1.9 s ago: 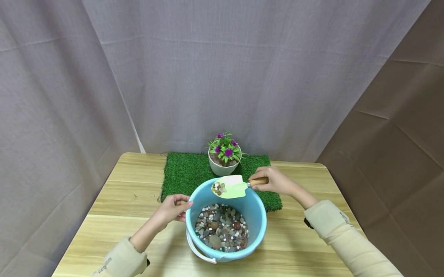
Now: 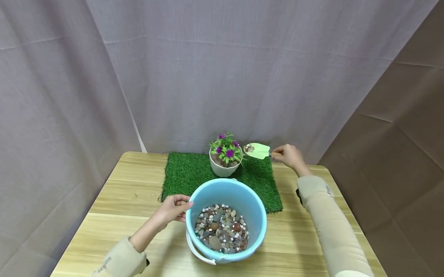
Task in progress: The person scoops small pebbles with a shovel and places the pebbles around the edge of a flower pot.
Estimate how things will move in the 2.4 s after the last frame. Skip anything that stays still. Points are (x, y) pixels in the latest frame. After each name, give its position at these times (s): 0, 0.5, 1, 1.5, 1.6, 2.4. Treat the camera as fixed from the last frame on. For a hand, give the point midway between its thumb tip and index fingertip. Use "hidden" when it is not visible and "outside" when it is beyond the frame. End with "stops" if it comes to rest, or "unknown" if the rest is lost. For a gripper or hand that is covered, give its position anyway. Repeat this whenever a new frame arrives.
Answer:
light green garden shovel with wooden handle: (262, 152) (256, 151) (254, 150) (254, 147) (254, 147) (258, 144)

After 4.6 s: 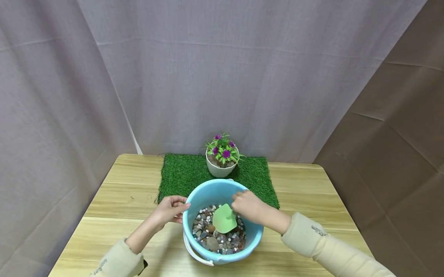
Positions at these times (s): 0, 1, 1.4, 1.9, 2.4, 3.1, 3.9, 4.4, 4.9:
light green garden shovel with wooden handle: (226, 217) (214, 223) (215, 221) (217, 211) (222, 203) (234, 191) (254, 168) (260, 157) (258, 150)
right hand: (245, 209) (231, 218) (232, 214) (237, 204) (243, 197) (254, 188) (274, 168) (278, 158) (272, 153)

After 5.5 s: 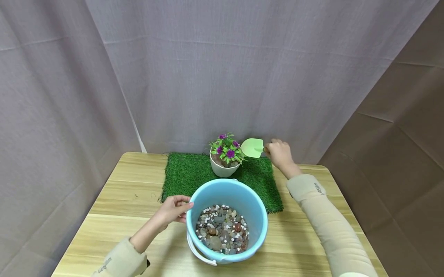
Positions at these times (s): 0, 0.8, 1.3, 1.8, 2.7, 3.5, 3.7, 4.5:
light green garden shovel with wooden handle: (257, 148) (261, 149) (245, 174) (239, 194) (234, 221) (217, 215) (218, 213) (224, 212)
right hand: (275, 151) (279, 152) (266, 173) (265, 191) (252, 211) (235, 210) (236, 207) (243, 205)

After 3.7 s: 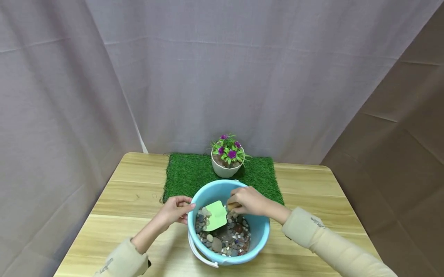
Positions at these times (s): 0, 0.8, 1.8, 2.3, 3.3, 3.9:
light green garden shovel with wooden handle: (220, 215) (225, 213) (233, 198) (245, 186) (265, 155) (262, 152)
right hand: (237, 209) (244, 206) (254, 193) (266, 183) (284, 156) (278, 154)

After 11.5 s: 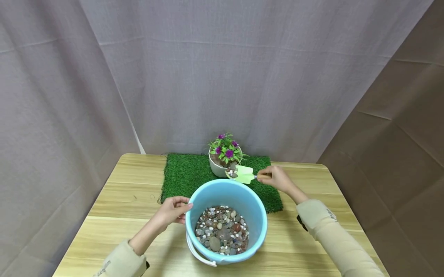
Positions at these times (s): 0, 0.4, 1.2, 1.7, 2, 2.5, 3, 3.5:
light green garden shovel with wooden handle: (247, 175) (242, 170) (237, 162) (246, 161) (253, 166) (250, 178) (242, 192) (236, 209)
right hand: (265, 176) (258, 172) (258, 161) (269, 160) (274, 166) (270, 177) (263, 189) (257, 204)

